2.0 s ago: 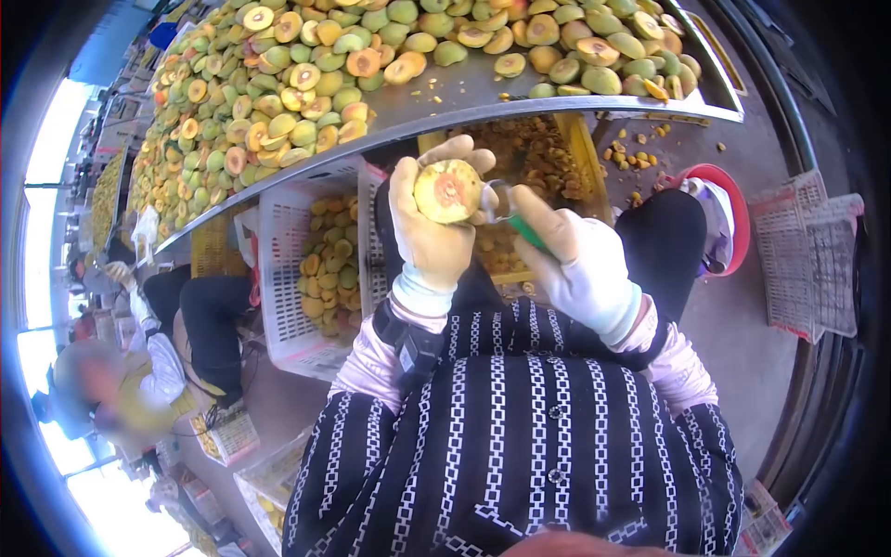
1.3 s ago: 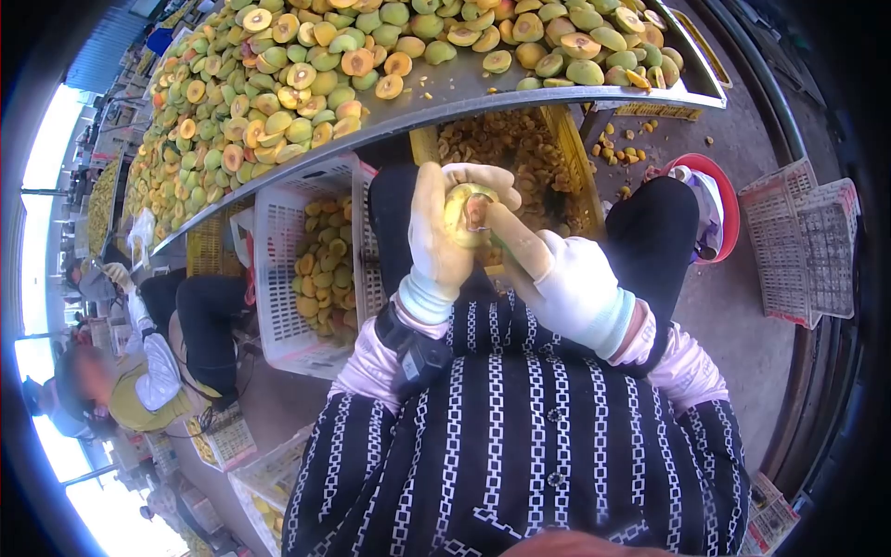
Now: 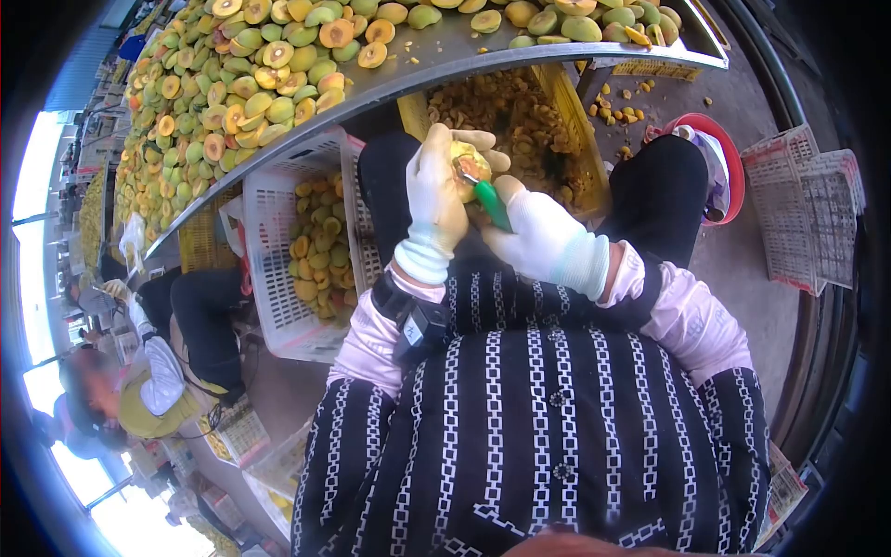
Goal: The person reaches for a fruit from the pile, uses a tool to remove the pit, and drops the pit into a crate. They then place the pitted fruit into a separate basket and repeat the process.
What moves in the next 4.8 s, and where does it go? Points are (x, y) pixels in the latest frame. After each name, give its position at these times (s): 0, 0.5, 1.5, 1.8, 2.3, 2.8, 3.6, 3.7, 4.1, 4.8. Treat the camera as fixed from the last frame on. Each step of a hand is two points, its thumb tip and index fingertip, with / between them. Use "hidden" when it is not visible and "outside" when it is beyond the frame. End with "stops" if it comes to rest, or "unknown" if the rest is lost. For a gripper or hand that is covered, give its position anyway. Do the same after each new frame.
green-handled pitting tool: (489, 199) (489, 197) (508, 186) (550, 159) (526, 163) (536, 173) (554, 159) (552, 156) (516, 176) (533, 176)
pale yellow peach half: (468, 167) (467, 165) (483, 166) (479, 157) (478, 168) (481, 175) (481, 188) (468, 185) (468, 191) hidden
left hand: (426, 128)/(478, 137) (441, 124)/(480, 148) (450, 141)/(480, 142) (452, 147)/(473, 129) (465, 166)/(470, 146) (481, 170)/(473, 151) (481, 179)/(470, 163) (469, 185)/(460, 168) (468, 191)/(456, 170) (348, 110)/(337, 102)
right hand: (486, 228)/(496, 209) (488, 235)/(486, 223) (505, 202)/(511, 214) (531, 164)/(534, 176) (527, 172)/(540, 156) (533, 192)/(534, 160) (547, 176)/(550, 155) (548, 169)/(550, 147) (522, 189)/(516, 160) (539, 186)/(533, 167)

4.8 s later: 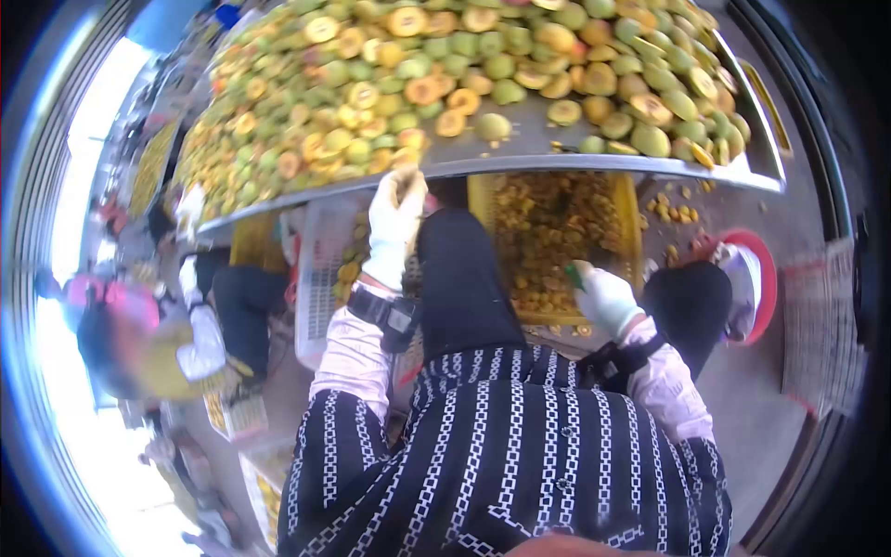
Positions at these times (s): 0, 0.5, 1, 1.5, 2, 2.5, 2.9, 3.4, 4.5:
green-handled pitting tool: (574, 276) (572, 266) (558, 281) (564, 270) (576, 258) (524, 309) (516, 316) (514, 315) (525, 311)
green-skinned peach half: (493, 127) (493, 113) (489, 109) (542, 111) (466, 177) (497, 269) (498, 275) (501, 268) (494, 263)
left hand: (421, 181)/(413, 168) (480, 108)/(471, 100) (504, 108)/(495, 92) (546, 122)/(532, 91) (430, 163)/(468, 148) (451, 239)/(510, 230) (454, 245)/(510, 244) (478, 226)/(519, 253) (464, 237)/(505, 233)
right hand: (577, 287)/(576, 267) (576, 278)/(578, 261) (566, 295)/(565, 278) (574, 284)/(574, 275) (572, 276)/(575, 240) (532, 321)/(518, 284) (531, 332)/(504, 290) (520, 331)/(506, 287) (515, 324)/(527, 315)

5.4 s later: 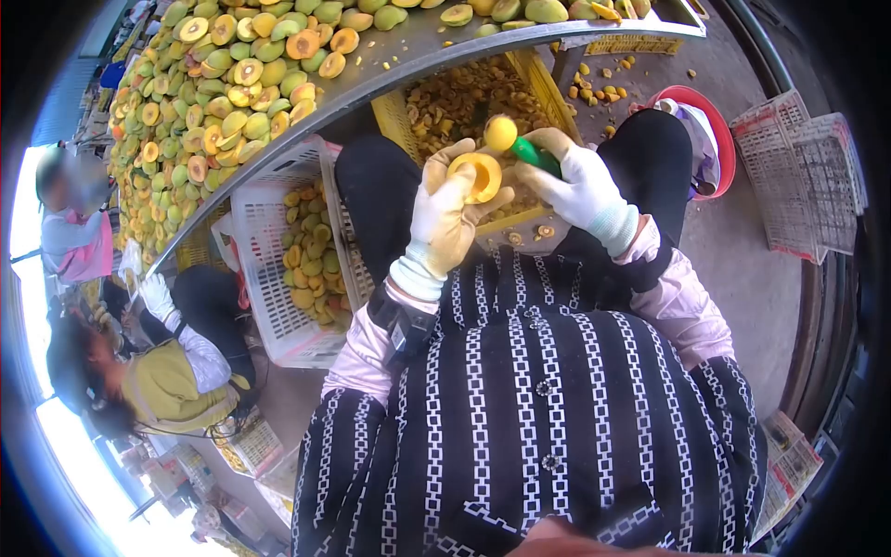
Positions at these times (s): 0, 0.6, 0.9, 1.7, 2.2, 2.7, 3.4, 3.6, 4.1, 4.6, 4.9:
green-handled pitting tool: (530, 153) (541, 148) (506, 164) (528, 103) (533, 109) (511, 133) (507, 155) (512, 138) (512, 155) (566, 127) (495, 152)
green-skinned peach half: (475, 177) (419, 189) hidden hidden hidden hidden hidden hidden hidden hidden hidden
orange peach half: (344, 42) (344, 42) (344, 42) (344, 42) (344, 42) (343, 38) (363, 89) (386, 126) (444, 141) (473, 138) (456, 163)
small round yellow fruit core: (500, 134) (514, 130) (470, 147) (508, 84) hidden hidden hidden hidden hidden hidden hidden
left hand: (467, 167)/(468, 144) (412, 175)/(412, 157) (418, 171)/(394, 137) (485, 57)/(477, 43) (500, 76)/(500, 76) (355, 45)/(334, 19) (326, 79)/(367, 61) (352, 104)/(379, 79) (408, 114)/(445, 95) (421, 124)/(466, 103) (411, 129)/(480, 130)
right hand: (522, 172)/(524, 147) (539, 159)/(545, 139) (504, 180)/(501, 156) (525, 114)/(527, 100) (529, 121)/(532, 95) (511, 141)/(510, 133) (504, 168)/(500, 137) (511, 160)/(507, 120) (510, 191)/(506, 126) (542, 152)/(543, 104) (491, 179)/(483, 128)

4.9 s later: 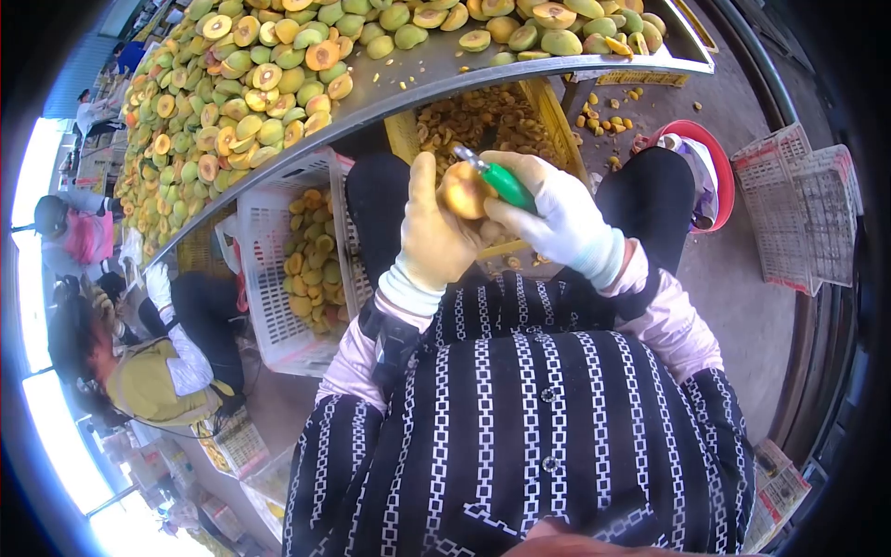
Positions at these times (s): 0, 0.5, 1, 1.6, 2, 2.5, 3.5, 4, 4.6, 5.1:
green-handled pitting tool: (504, 184) (524, 214) (505, 215) (489, 230) (494, 232) (495, 233) (475, 234) (489, 227) (477, 240) (473, 237)
orange peach half: (466, 191) (460, 194) (469, 204) (462, 218) (458, 215) (464, 217) (453, 219) (463, 209) (452, 219) (454, 210)
left hand: (426, 155)/(491, 161) (427, 162)/(480, 159) (433, 177)/(473, 166) (425, 173)/(481, 193) (434, 170)/(479, 189) (433, 181)/(480, 191) (430, 184)/(469, 203) (447, 179)/(478, 185) (431, 189)/(454, 185) (423, 173)/(462, 176)
right hand: (499, 209)/(495, 160) (528, 229)/(522, 186) (521, 230)/(513, 195) (501, 253)/(499, 223) (496, 257)/(498, 235) (498, 254)/(501, 226) (489, 254)/(488, 227) (493, 254)/(493, 232) (482, 282)/(490, 279) (476, 274)/(482, 273)

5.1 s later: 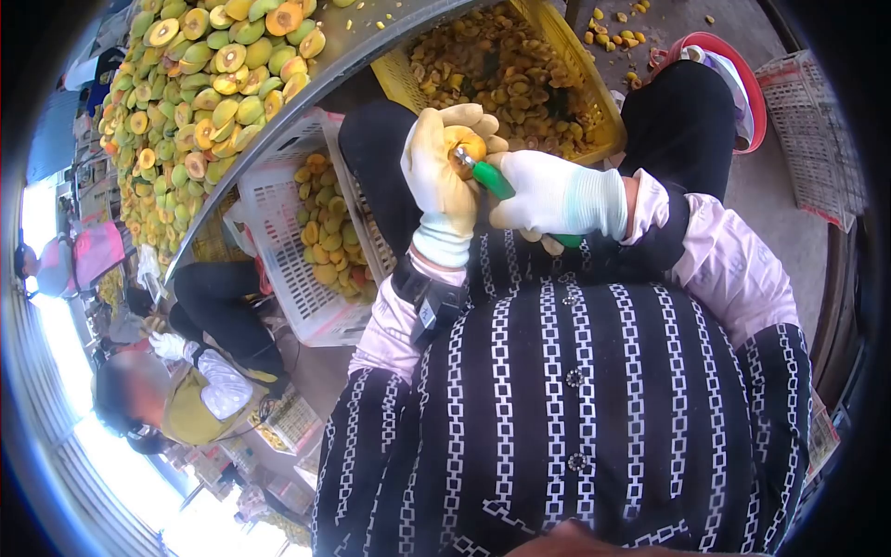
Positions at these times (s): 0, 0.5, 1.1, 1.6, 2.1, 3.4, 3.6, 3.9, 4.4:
green-handled pitting tool: (490, 178) (477, 180) (530, 104) (533, 121) (516, 121) (552, 115) (529, 118) (519, 116) (504, 129)
orange peach half: (464, 149) (443, 139) (464, 144) (426, 138) (480, 134) (319, 179) hidden hidden hidden
yellow-orange peach half: (312, 43) (312, 43) (312, 43) (312, 43) (312, 43) (312, 43) (312, 43) (310, 39) (283, 49)
left hand: (417, 113)/(465, 109) (376, 116)/(436, 100) (422, 114)/(454, 106) (392, 133)/(432, 106) (458, 128)/(452, 91) (320, 182)/(294, 171) (271, 176)/(243, 175) (311, 38)/(289, 34) (265, 46)/(283, 29)
right hand: (500, 221)/(508, 218) (470, 221)/(472, 208) (515, 125)/(537, 112) (515, 140)/(534, 128) (495, 136)/(505, 133) (546, 129)/(547, 96) (527, 130)/(525, 109) (520, 127)/(518, 110) (512, 140)/(497, 114)

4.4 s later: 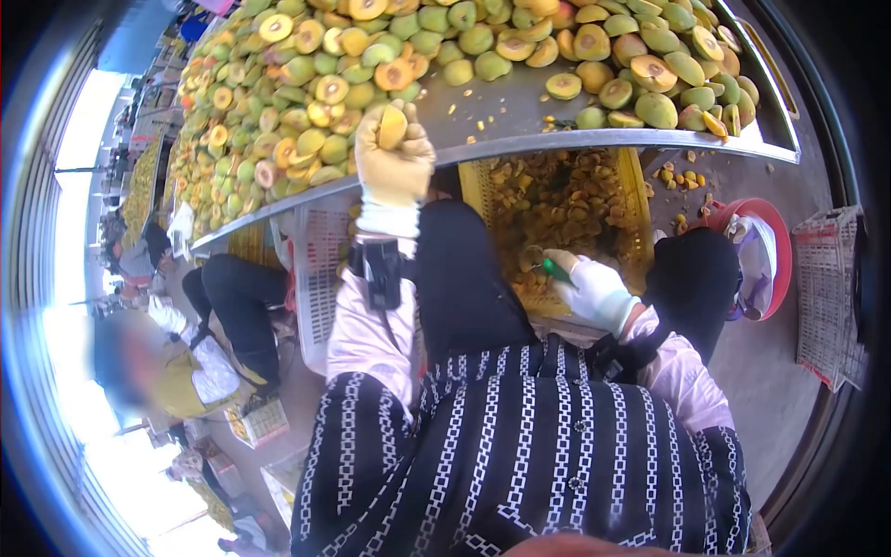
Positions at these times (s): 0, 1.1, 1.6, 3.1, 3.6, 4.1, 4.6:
green-handled pitting tool: (554, 270) (532, 363) (530, 362) (520, 323) (551, 325) (596, 266) (602, 313)
yellow-orange peach half: (391, 127) (497, 333) (497, 330) (511, 268) (501, 266) (559, 281) (538, 300)
left hand: (376, 117)/(397, 105) (422, 298)/(483, 272) (433, 316)/(479, 263) (463, 237)/(496, 226) (461, 229)/(496, 219) (529, 267)/(562, 245) (544, 301)/(550, 279)
right hand: (557, 282)/(553, 254) (542, 372)/(525, 337) (526, 379)/(519, 330) (518, 347)/(518, 300) (551, 343)/(541, 332) (572, 288)/(580, 262) (596, 317)/(601, 281)

